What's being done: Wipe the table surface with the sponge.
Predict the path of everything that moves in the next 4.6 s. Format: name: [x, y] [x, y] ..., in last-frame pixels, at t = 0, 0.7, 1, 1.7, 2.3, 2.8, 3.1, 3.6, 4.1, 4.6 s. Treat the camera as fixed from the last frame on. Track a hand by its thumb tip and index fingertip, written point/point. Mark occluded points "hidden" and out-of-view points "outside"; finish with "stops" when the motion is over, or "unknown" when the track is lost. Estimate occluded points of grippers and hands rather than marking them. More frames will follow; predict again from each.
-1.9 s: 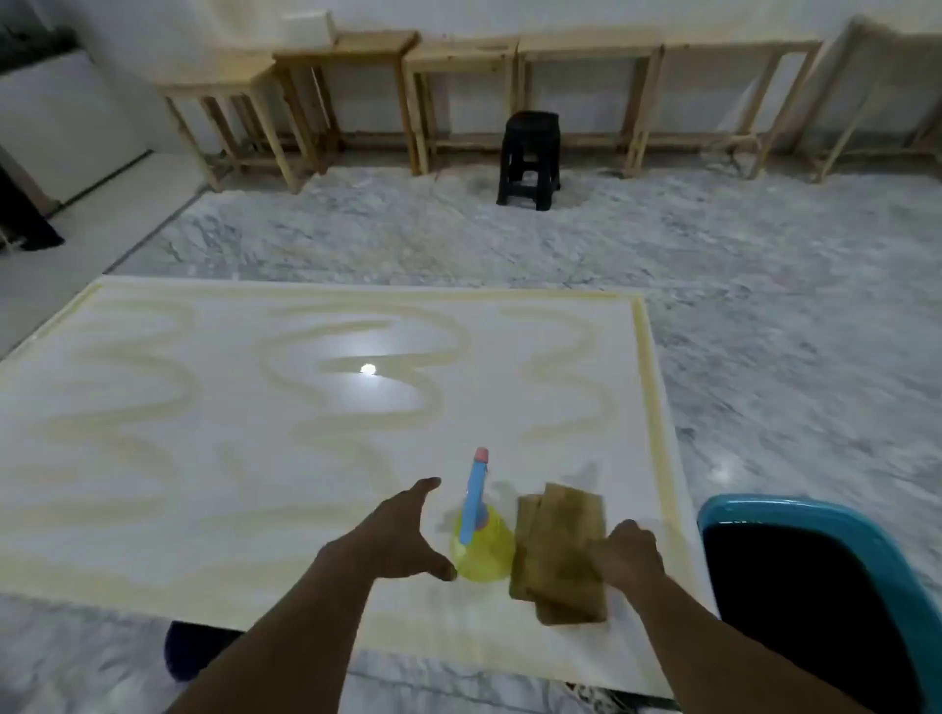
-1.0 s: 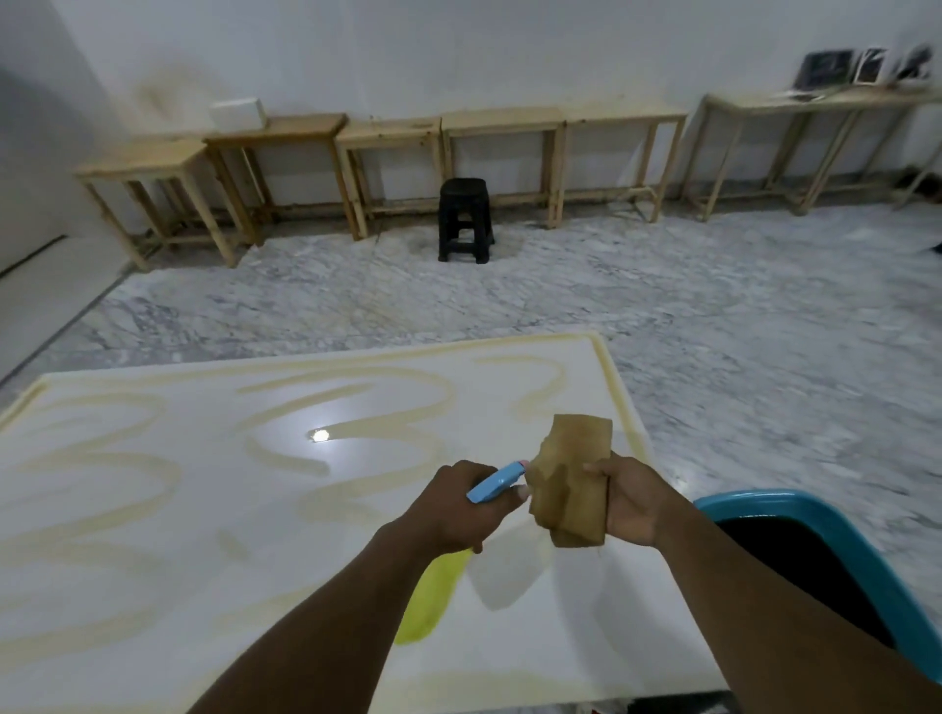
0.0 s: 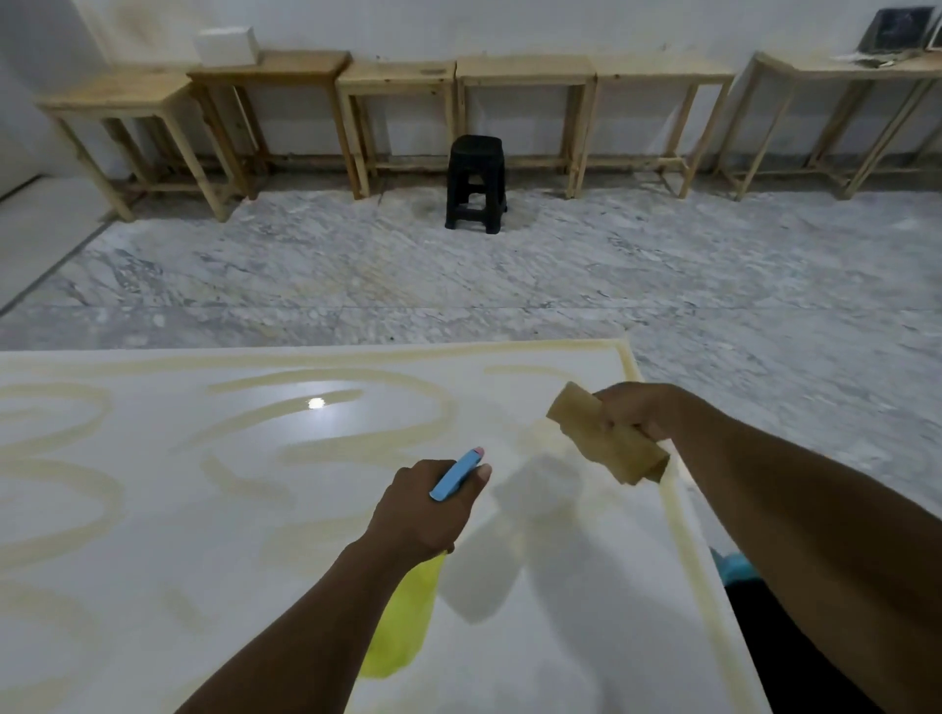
yellow spray bottle with blue nozzle: [414, 596] [455, 548] [439, 638] [414, 529] [399, 606] outside [389, 588] [386, 557] outside outside
brown folded sponge cloth: [606, 434] [583, 440] [595, 568] [524, 346] [530, 450] [540, 610] [555, 384] [550, 402] [477, 596] [426, 548]
left hand: [484, 461]/[467, 495] [501, 440]/[491, 456] [492, 507]/[487, 528] [453, 419]/[452, 437] [440, 479]/[426, 512] [408, 576]/[410, 595] [436, 463]/[434, 479] [421, 444]/[411, 477] [329, 580]/[326, 607] [269, 546]/[273, 572]
right hand: [604, 418]/[590, 421] [586, 472]/[558, 451] [602, 625]/[564, 571] [530, 352]/[531, 357] [518, 486]/[501, 467] [526, 599]/[515, 598] [554, 381]/[550, 389] [541, 426]/[527, 404] [461, 643]/[443, 597] [419, 536]/[416, 520]

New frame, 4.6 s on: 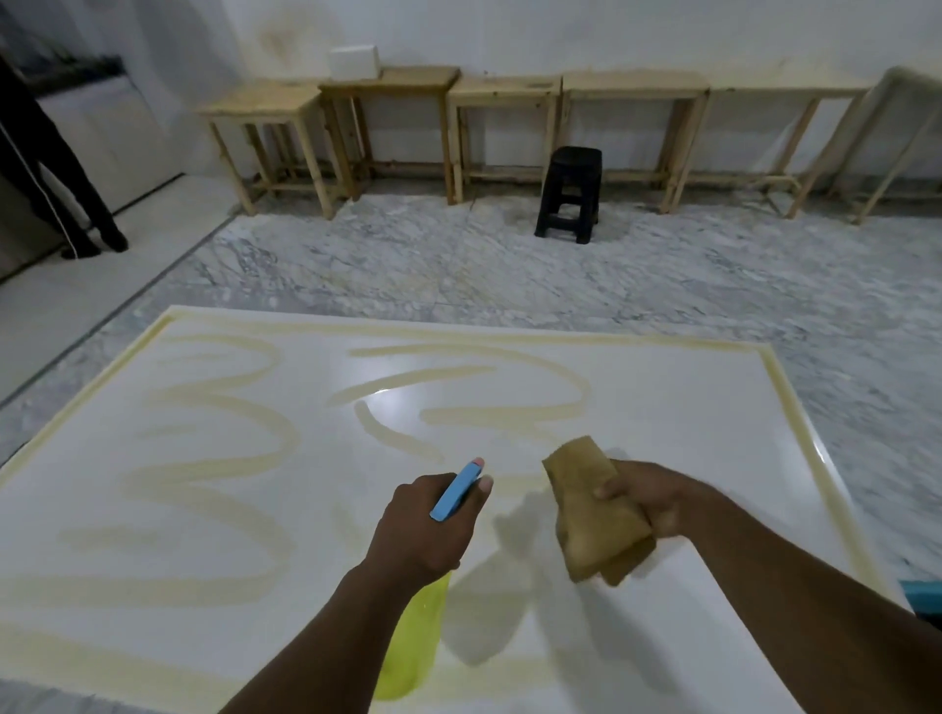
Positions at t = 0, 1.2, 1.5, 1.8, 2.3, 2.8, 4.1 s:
yellow spray bottle with blue nozzle: [421, 615] outside outside [347, 553] [336, 522] outside [250, 552]
brown folded sponge cloth: [598, 511] [553, 646] [543, 600] [543, 411] [498, 374] [487, 628] [440, 385]
left hand: [488, 473]/[477, 502] [419, 591]/[411, 616] [395, 558]/[384, 580] [413, 432]/[406, 465] [390, 420]/[380, 455] [337, 596]/[333, 626] [308, 445]/[307, 478]
right hand: [597, 497]/[583, 485] [546, 705]/[516, 669] [546, 575]/[541, 577] [542, 402]/[544, 402] [491, 399]/[477, 385] outside/[456, 650] [430, 407]/[419, 393]

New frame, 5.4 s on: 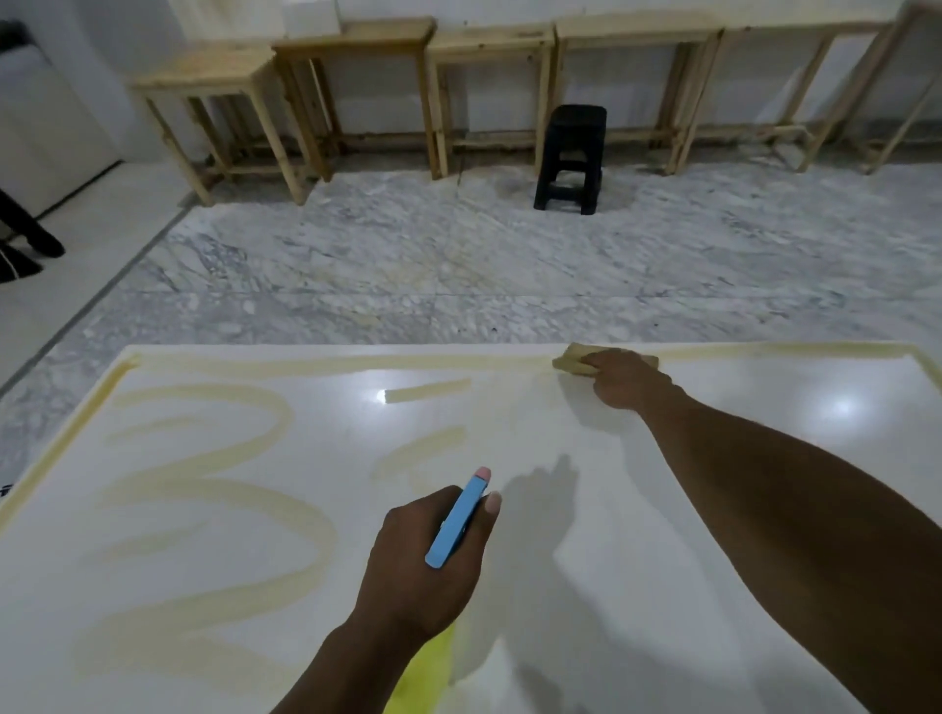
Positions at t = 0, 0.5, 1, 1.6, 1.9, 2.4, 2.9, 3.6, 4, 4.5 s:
yellow spray bottle with blue nozzle: [427, 665] outside outside outside [244, 664] outside outside [189, 688] outside outside
brown folded sponge cloth: [593, 361] [612, 504] outside [518, 458] [411, 351] [427, 472] outside [446, 363] [475, 440] outside
left hand: [495, 493]/[469, 536] [483, 585]/[454, 623] outside [324, 568]/[321, 604] [313, 489]/[318, 522] [261, 563]/[267, 590] outside [271, 512]/[283, 540] [278, 543]/[272, 572] outside
right hand: [599, 382]/[577, 367] [602, 555]/[576, 509] outside [520, 446]/[503, 448] [426, 367]/[413, 345] [408, 517]/[392, 484] outside [464, 378]/[453, 365] [465, 474]/[458, 462] outside

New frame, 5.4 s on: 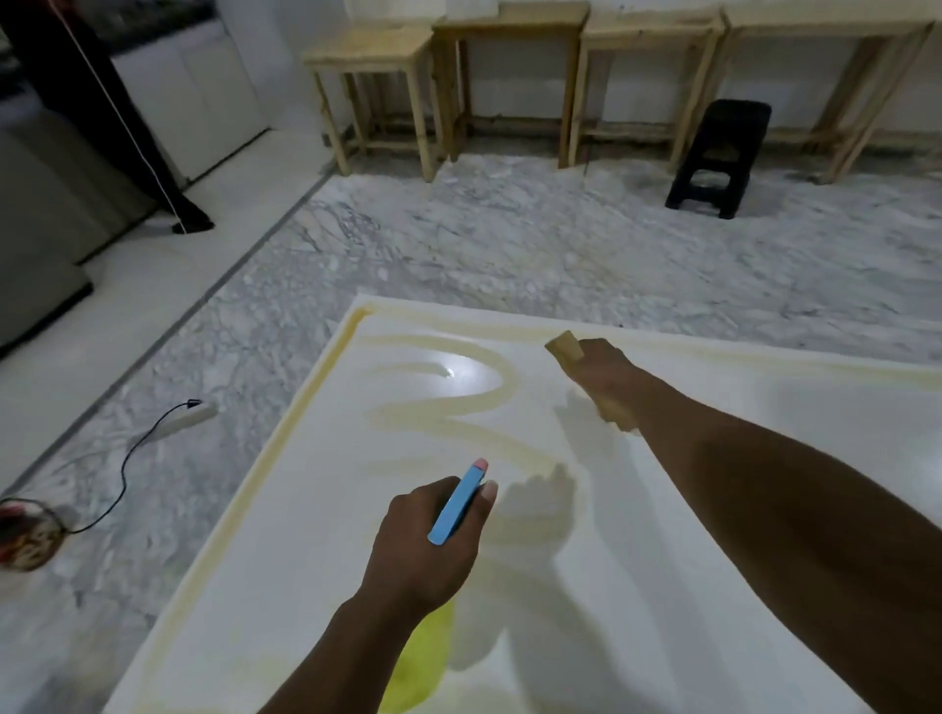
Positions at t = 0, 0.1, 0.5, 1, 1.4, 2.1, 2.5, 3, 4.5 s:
yellow spray bottle with blue nozzle: [425, 645] [409, 613] [377, 631] outside outside [343, 569] [285, 662] outside outside
brown folded sponge cloth: [581, 368] [538, 333] [548, 394] outside [544, 684] [490, 355] [485, 487] [416, 691] [408, 536]
left hand: [492, 479]/[470, 515] [469, 465]/[451, 492] [431, 482]/[416, 520] outside outside [398, 438]/[394, 464] [358, 510]/[352, 539] [219, 709]/outside [265, 539]/[269, 567]
right hand: [570, 363]/[567, 364] [548, 345]/[540, 337] [519, 417]/[518, 396] outside/[522, 709] [568, 661]/[546, 652] [472, 377]/[467, 355] [463, 525]/[457, 493] outside [389, 567]/[383, 539]

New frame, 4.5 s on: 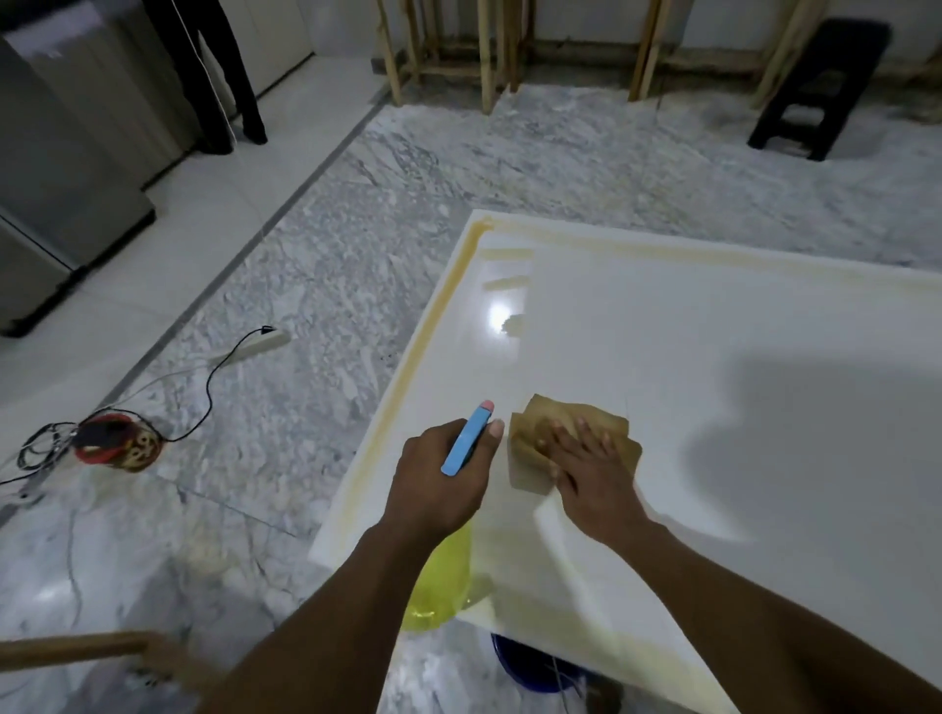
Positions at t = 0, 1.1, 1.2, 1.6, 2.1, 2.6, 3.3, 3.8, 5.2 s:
yellow spray bottle with blue nozzle: [443, 567] [331, 391] [338, 381] [319, 384] [195, 569] [155, 627] [254, 392] [316, 301] [309, 329]
brown folded sponge cloth: [573, 442] [515, 214] [502, 219] [513, 282] [472, 504] [492, 499] [429, 320] [476, 297] [460, 290]
left hand: [502, 415]/[489, 447] [396, 280]/[397, 330] [396, 280]/[398, 322] [387, 292]/[383, 321] [309, 436]/[300, 448] [271, 491]/[269, 515] [355, 308]/[322, 343] [402, 271]/[362, 279] [386, 292]/[364, 312]
right hand: [559, 468]/[541, 445] [536, 228]/[516, 217] [518, 229]/[496, 214] [508, 307]/[490, 284] [453, 548]/[439, 502] [504, 498]/[493, 481] [435, 304]/[432, 312] [483, 280]/[482, 282] [435, 281]/[460, 260]

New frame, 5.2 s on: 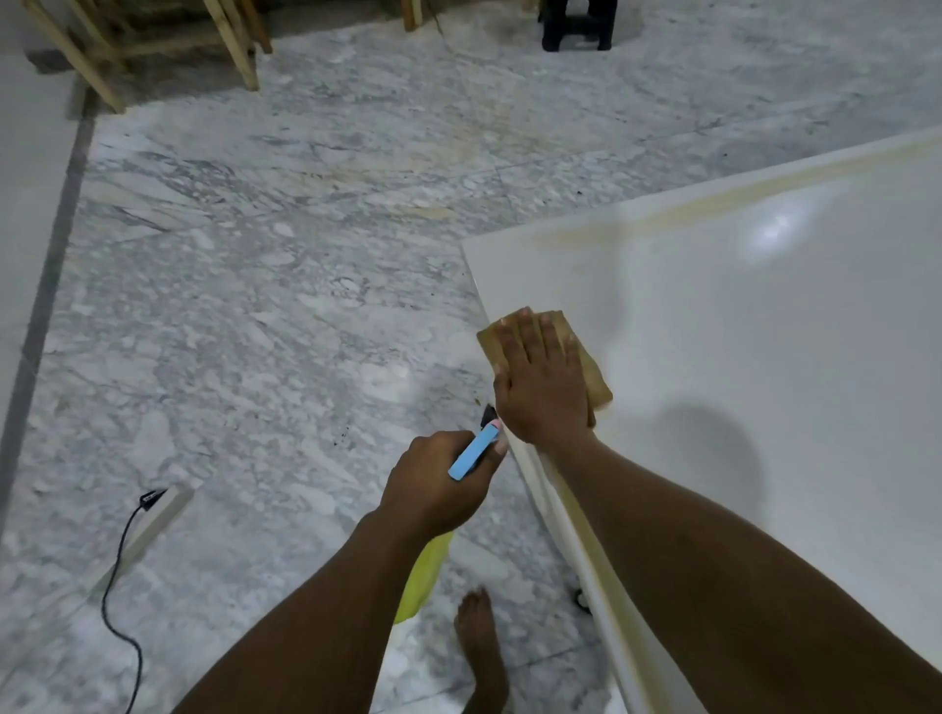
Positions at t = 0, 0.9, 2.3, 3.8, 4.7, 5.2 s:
yellow spray bottle with blue nozzle: [427, 562] outside [338, 461] outside outside outside
brown folded sponge cloth: [545, 364] outside [501, 278] outside [835, 671] outside
left hand: [505, 436]/[470, 476] outside [419, 368]/[384, 399] outside outside outside
right hand: [505, 368]/[511, 323] outside [461, 298]/[457, 251] outside [821, 598]/[776, 639] outside

